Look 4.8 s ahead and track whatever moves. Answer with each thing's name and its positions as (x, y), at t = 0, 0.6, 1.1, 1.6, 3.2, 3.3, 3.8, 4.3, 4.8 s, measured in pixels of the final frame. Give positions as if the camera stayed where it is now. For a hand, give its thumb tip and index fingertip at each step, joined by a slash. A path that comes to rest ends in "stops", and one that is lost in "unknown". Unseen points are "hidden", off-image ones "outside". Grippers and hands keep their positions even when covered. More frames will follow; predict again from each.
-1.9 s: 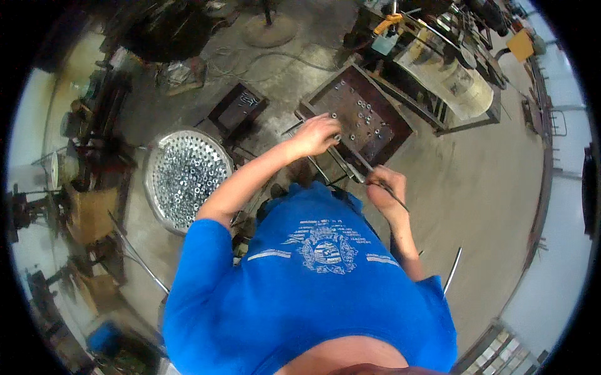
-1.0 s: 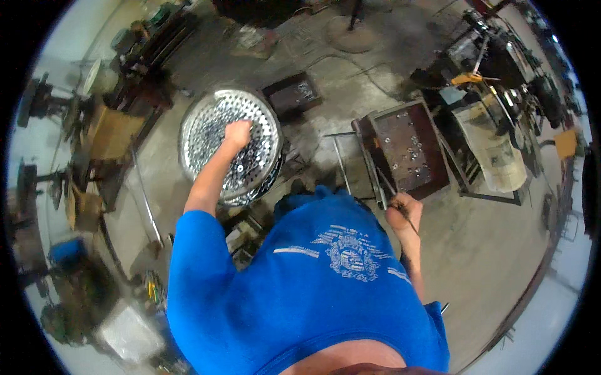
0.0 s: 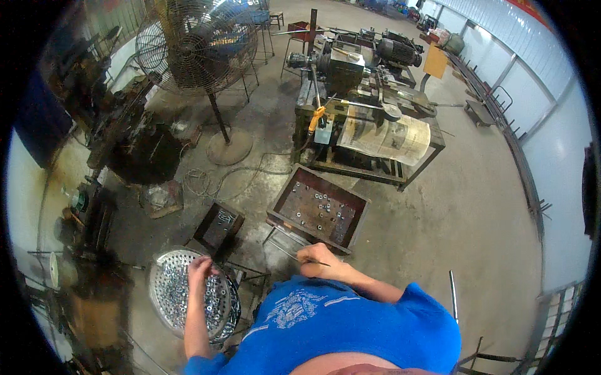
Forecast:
long thin metal file: (303, 259) (304, 261) (302, 256) (347, 244) (285, 271) (286, 272) (315, 250) (337, 247) (324, 253)
small silver nut: (207, 262) (254, 248) (284, 246) hidden hidden hidden hidden hidden hidden
small silver nut: hidden hidden hidden hidden (245, 260) (247, 260) (286, 235) hidden hidden
left hand: (208, 261)/(209, 259) (254, 254)/(253, 245) (284, 251)/(289, 242) (303, 226)/(301, 212) (247, 265)/(243, 257) (249, 264)/(246, 257) (288, 239)/(287, 230) (260, 244)/(257, 236) (217, 276)/(212, 274)
right hand: (304, 270)/(308, 264) (308, 274)/(314, 267) (303, 265)/(308, 259) (348, 251)/(350, 251) (291, 286)/(293, 277) (291, 286)/(294, 278) (313, 260)/(318, 255) (342, 255)/(344, 255) (324, 263)/(329, 260)

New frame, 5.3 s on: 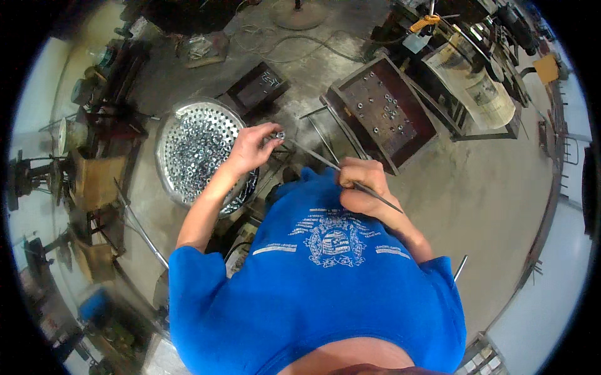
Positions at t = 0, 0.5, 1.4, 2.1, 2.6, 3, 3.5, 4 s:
long thin metal file: (345, 172) (336, 165) (379, 164) (341, 172) (336, 167) (416, 169) (386, 169) (372, 172)
small silver nut: (280, 135) (319, 147) hidden hidden hidden hidden hidden hidden
small silver nut: hidden hidden hidden (275, 142) (307, 143) hidden hidden hidden
left hand: (279, 141)/(279, 130) (313, 150)/(322, 140) (245, 139)/(242, 131) (272, 148)/(273, 136) (304, 149)/(310, 137) (363, 117)/(365, 100) (240, 140)/(234, 138) (251, 133)/(248, 127)
right hand: (345, 194)/(355, 185) (333, 178)/(341, 171) (375, 178)/(383, 177) (344, 194)/(352, 184) (332, 182)/(339, 174) (404, 177)/(410, 179) (381, 179)/(386, 178) (364, 185)/(373, 181)

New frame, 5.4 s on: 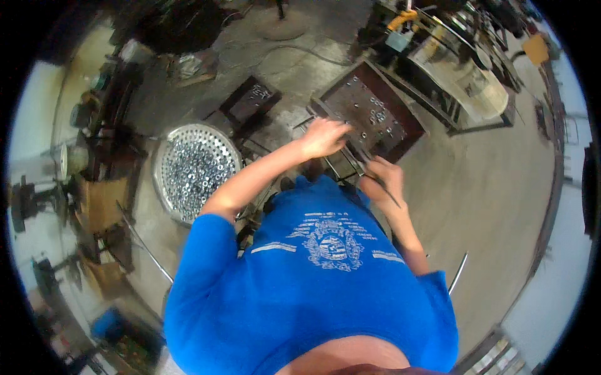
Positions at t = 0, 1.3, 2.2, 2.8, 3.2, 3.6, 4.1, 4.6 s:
long thin metal file: (371, 172) (321, 182) (407, 167) (355, 170) (348, 178) (335, 177) (326, 178) (400, 174)
small silver nut: hidden hidden hidden hidden (233, 148) (276, 147) (291, 156) hidden
left hand: (345, 142)/(349, 128) (267, 154)/(265, 143) (367, 128)/(371, 116) (227, 163)/(221, 163) (242, 147)/(238, 148) (276, 150)/(279, 145) (291, 161)/(298, 150) (357, 119)/(359, 98)
right hand: (364, 180)/(372, 177) (323, 204)/(331, 194) (399, 180)/(403, 180) (348, 181)/(360, 180) (340, 191)/(349, 185) (329, 195)/(336, 185) (322, 196)/(330, 186) (392, 184)/(398, 184)

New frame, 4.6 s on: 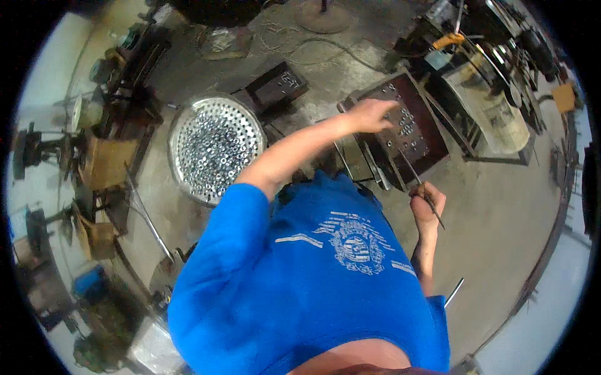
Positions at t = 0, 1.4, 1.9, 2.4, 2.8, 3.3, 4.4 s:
long thin metal file: (422, 187) (356, 190) (348, 176) (430, 184) (391, 183) (378, 190) (356, 174)
small silver nut: hidden (288, 142) (327, 149) hidden hidden hidden hidden
small silver nut: hidden hidden hidden hidden hidden (261, 139) (334, 151)
left hand: (389, 127)/(394, 107) (292, 147)/(291, 138) (326, 155)/(331, 146) (391, 136)/(394, 121) (257, 142)/(253, 137) (264, 146)/(260, 141) (331, 158)/(339, 147)
right hand: (413, 196)/(418, 197) (347, 205)/(354, 195) (343, 192)/(349, 183) (423, 194)/(426, 194) (385, 193)/(393, 193) (369, 202)/(379, 198) (348, 189)/(353, 180)

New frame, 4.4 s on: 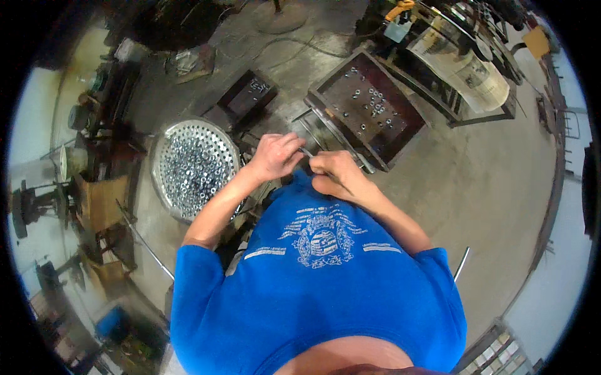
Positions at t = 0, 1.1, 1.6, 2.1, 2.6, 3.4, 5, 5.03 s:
long thin metal file: (323, 166) (348, 174) (325, 183) (311, 178) (401, 163) (314, 155) (322, 180) (321, 179)
small silver nut: hidden hidden (247, 150) (275, 151) hidden hidden hidden hidden
left hand: (300, 155)/(304, 143) (234, 166)/(228, 163) (250, 155)/(244, 147) (279, 158)/(278, 147) (358, 120)/(359, 104) (214, 148)/(212, 142) (270, 147)/(276, 130) (271, 147)/(277, 130)
right hand: (319, 183)/(323, 173) (349, 186)/(357, 181) (326, 201)/(335, 189) (313, 198)/(317, 188) (393, 173)/(399, 173) (477, 233)/(471, 220) (319, 201)/(330, 190) (319, 200)/(330, 190)

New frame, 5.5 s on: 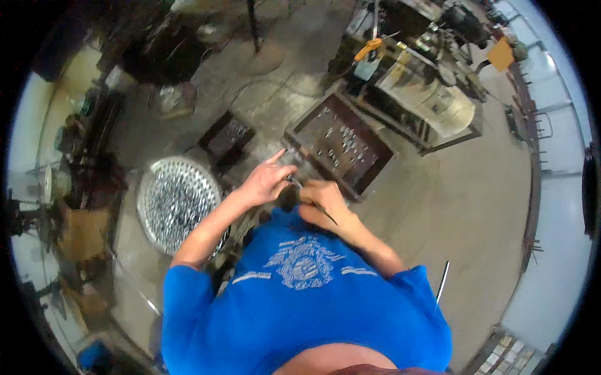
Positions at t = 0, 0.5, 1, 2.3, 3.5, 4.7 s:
long thin metal file: (310, 196) (350, 200) (316, 190) (284, 206) (333, 191) (285, 208)
left hand: (284, 182)/(293, 171) (314, 158)/(316, 137) (192, 205)/(192, 199) (249, 192)/(248, 181) (201, 208)/(200, 202) (252, 195)/(256, 183)
right hand: (303, 212)/(312, 204) (343, 209)/(350, 206) (313, 203)/(321, 198) (286, 224)/(292, 216) (332, 204)/(340, 202) (284, 227)/(289, 217)

